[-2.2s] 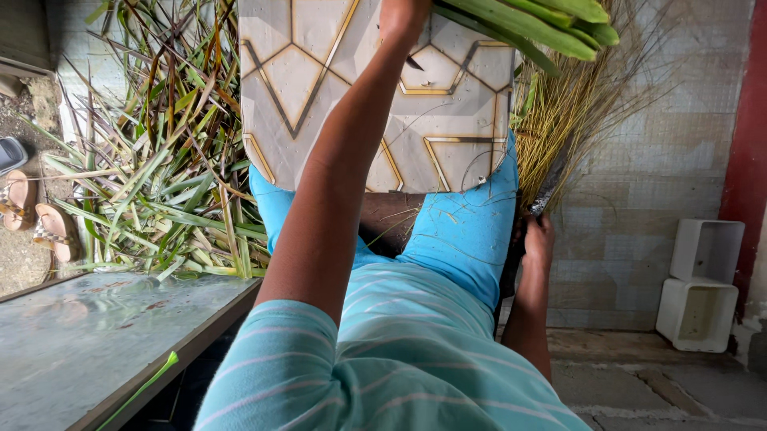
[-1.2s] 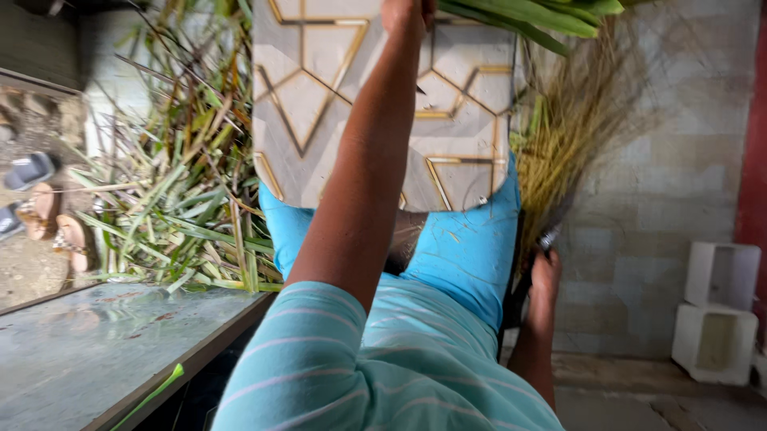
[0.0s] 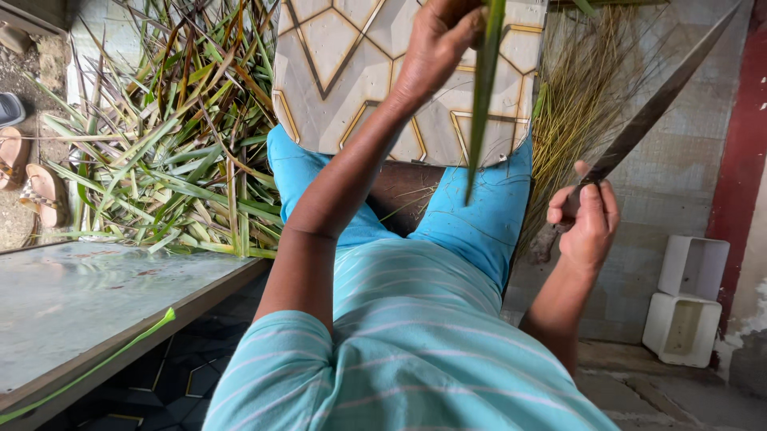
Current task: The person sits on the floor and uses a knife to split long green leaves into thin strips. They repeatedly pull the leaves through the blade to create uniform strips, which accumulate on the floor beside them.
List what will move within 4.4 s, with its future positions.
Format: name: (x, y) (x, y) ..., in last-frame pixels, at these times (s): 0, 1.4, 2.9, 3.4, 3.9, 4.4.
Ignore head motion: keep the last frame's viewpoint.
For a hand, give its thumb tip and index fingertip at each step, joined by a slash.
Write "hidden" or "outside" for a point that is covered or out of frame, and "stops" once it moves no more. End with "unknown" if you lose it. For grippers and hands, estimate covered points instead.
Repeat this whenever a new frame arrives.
long dark knife: (635, 129) (442, 145) (467, 139) (467, 139) (466, 137) (467, 132)
long green palm leaf: (484, 84) (584, 122) (490, 137) (478, 143) (458, 154) (427, 162)
left hand: (485, 14)/(494, 11) (442, 164)/(440, 166) (406, 183)/(410, 175) (365, 199)/(369, 188) (336, 223)/(334, 198) (287, 221)/(291, 208)
right hand: (587, 186)/(577, 163) (455, 183)/(455, 142) (469, 157)/(465, 164) (468, 154)/(464, 159) stops

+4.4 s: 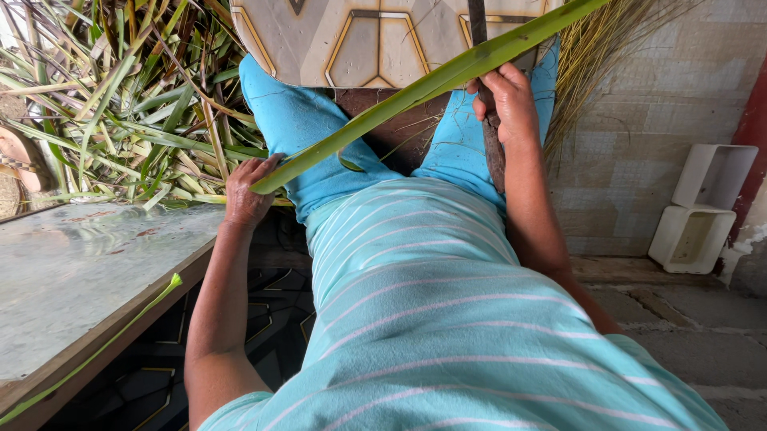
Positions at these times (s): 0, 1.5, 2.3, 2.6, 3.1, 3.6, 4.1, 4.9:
long dark knife: (479, 42) (484, 58) (515, 51) (514, 52) (445, 61) (445, 63) (454, 64) (456, 63)
long green palm leaf: (431, 86) (362, 89) (425, 61) (454, 48) (465, 57) (472, 50) (438, 89) (395, 110)
left hand: (279, 170)/(281, 154) (119, 176)/(126, 164) (280, 115)/(264, 80) (420, 100)/(425, 88) (438, 100)/(440, 68) (423, 117)/(434, 72) (370, 161)/(379, 129) (246, 200)/(254, 189)
right hand: (481, 67)/(474, 74) (484, 68)/(476, 73) (516, 62)/(509, 54) (510, 74)/(503, 56) (450, 83)/(441, 71) (451, 82)/(443, 78) (460, 77)/(444, 67) (460, 76)/(447, 69)

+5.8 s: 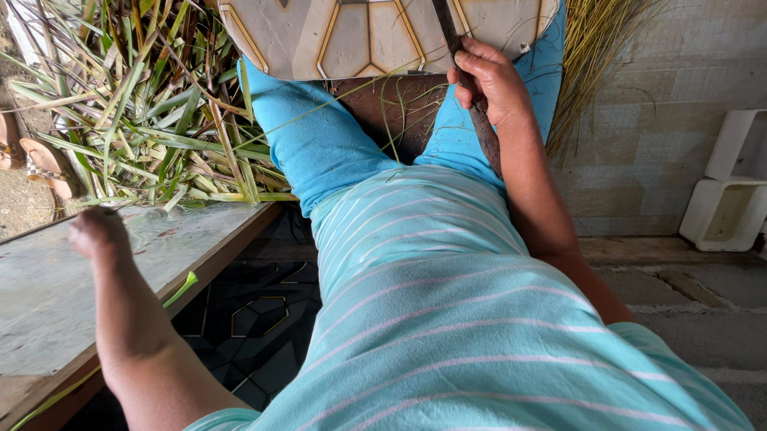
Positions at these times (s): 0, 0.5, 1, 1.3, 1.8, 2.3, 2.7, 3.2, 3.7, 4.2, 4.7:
long dark knife: (454, 43) (464, 39) (464, 36) (477, 34) (445, 46) (453, 44) (452, 46) (452, 47) (453, 44) (460, 47) (460, 43)
long green palm leaf: (324, 105) (361, 76) (410, 36) (399, 26) (465, 30) (425, 85) (407, 101) (373, 113) (351, 117) (314, 121) (145, 85)
left hand: (102, 208)/(105, 212) (134, 121)/(129, 96) (399, 68)/(406, 74) (408, 66)/(415, 72) (430, 76)/(434, 84) (372, 144)/(388, 132) (330, 181)/(345, 167) (265, 199)/(273, 190) (225, 206)/(234, 201) (166, 215)/(151, 222) (123, 117)/(107, 113)
right hand: (457, 53)/(447, 48) (465, 45)/(453, 36) (467, 48)/(454, 33) (475, 49)/(467, 32) (449, 62)/(447, 66) (457, 54)/(441, 42) (457, 54)/(440, 42) (455, 55)/(439, 44) (455, 53)/(454, 54) (462, 50)/(447, 37) (462, 47)/(447, 34)

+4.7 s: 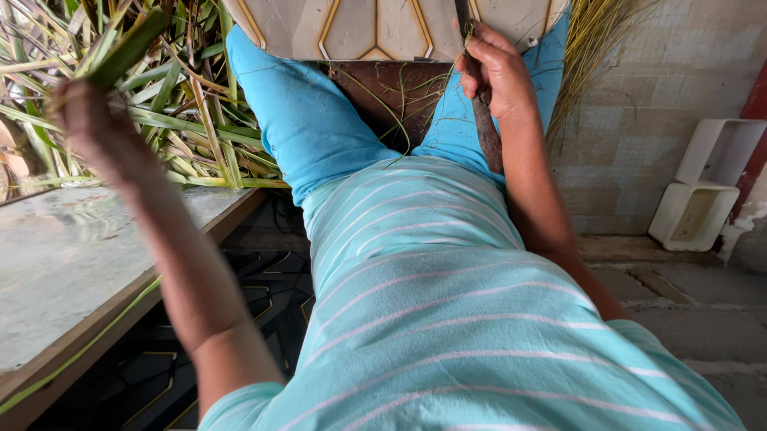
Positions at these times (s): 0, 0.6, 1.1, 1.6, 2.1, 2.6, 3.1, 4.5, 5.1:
long dark knife: (466, 34) (463, 30) (457, 35) (466, 34) (466, 32) (464, 35) (465, 33) (472, 38) (477, 55)
long green palm leaf: (126, 54) (372, 79) (385, 81) (439, 43) (456, 45) (435, 64) (393, 105) (350, 116) (432, 73)
left hand: (100, 89)/(82, 83) (417, 50)/(415, 49) (386, 92)/(377, 72) (427, 59)/(432, 64) (451, 43)/(458, 51) (422, 76)/(430, 79) (371, 126)/(376, 133) (454, 28)/(456, 31) (441, 61)/(443, 64)
right hand: (468, 38)/(453, 23) (465, 44)/(471, 54) (459, 44)/(450, 35) (466, 41)/(461, 39) (466, 38)/(452, 23) (464, 37)/(461, 44) (464, 37)/(461, 49) (471, 37)/(468, 56) (475, 27)/(463, 25)

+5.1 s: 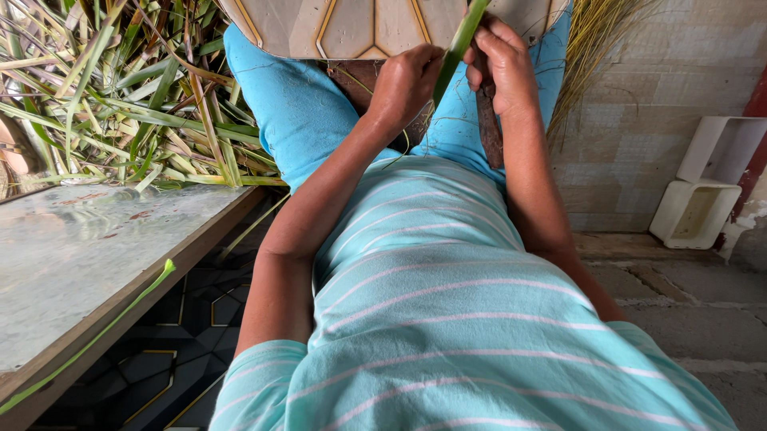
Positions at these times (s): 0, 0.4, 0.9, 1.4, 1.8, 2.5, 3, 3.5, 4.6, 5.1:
long dark knife: (477, 54) (475, 50) (479, 39) (456, 42) (607, 58) (605, 107) (606, 116) (591, 111) (597, 70) (584, 50)
long green palm leaf: (431, 72) (404, 93) (356, 134) (162, 229) hidden hidden hidden hidden hidden hidden
short green leaf scrap: hidden (433, 83) (429, 79) (424, 83) (424, 83) (428, 100) (431, 83) outside hidden hidden
flat green leaf offcut: hidden (464, 40) (498, 19) (565, 24) (627, 28) outside outside outside hidden hidden
left hand: (440, 60)/(443, 63) (397, 106)/(402, 100) (343, 150)/(351, 141) (371, 117)/(382, 112) (416, 114)/(397, 86) (419, 120)/(414, 77) (419, 99)/(419, 82) outside outside/(126, 11) unknown
right hand: (475, 25)/(462, 24) (473, 26)/(459, 25) (474, 30)/(461, 17) (457, 85)/(460, 60) (596, 59)/(607, 48) (584, 118)/(589, 118) (588, 122)/(604, 119) (571, 118)/(579, 119) (594, 68)/(594, 64) (562, 65)/(559, 68)

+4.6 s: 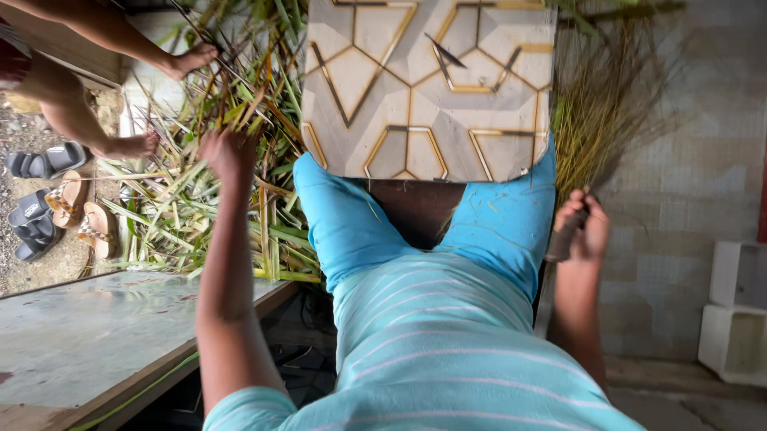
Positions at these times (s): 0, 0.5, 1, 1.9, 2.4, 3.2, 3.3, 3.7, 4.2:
long dark knife: (587, 198) (571, 182) (565, 176) (566, 184) (570, 190) (465, 137) (453, 145) (438, 158) (440, 153)
long green palm leaf: hidden hidden hidden (393, 130) (482, 89) (477, 116) (470, 110) (475, 115) (482, 127)
right hand: (584, 196)/(584, 193) (556, 192)/(554, 195) (548, 190)/(551, 194) (558, 190)/(559, 189) (562, 198)/(567, 188) (472, 166)/(467, 151) (462, 168)/(457, 151) (451, 180)/(447, 157) (453, 172)/(448, 164)

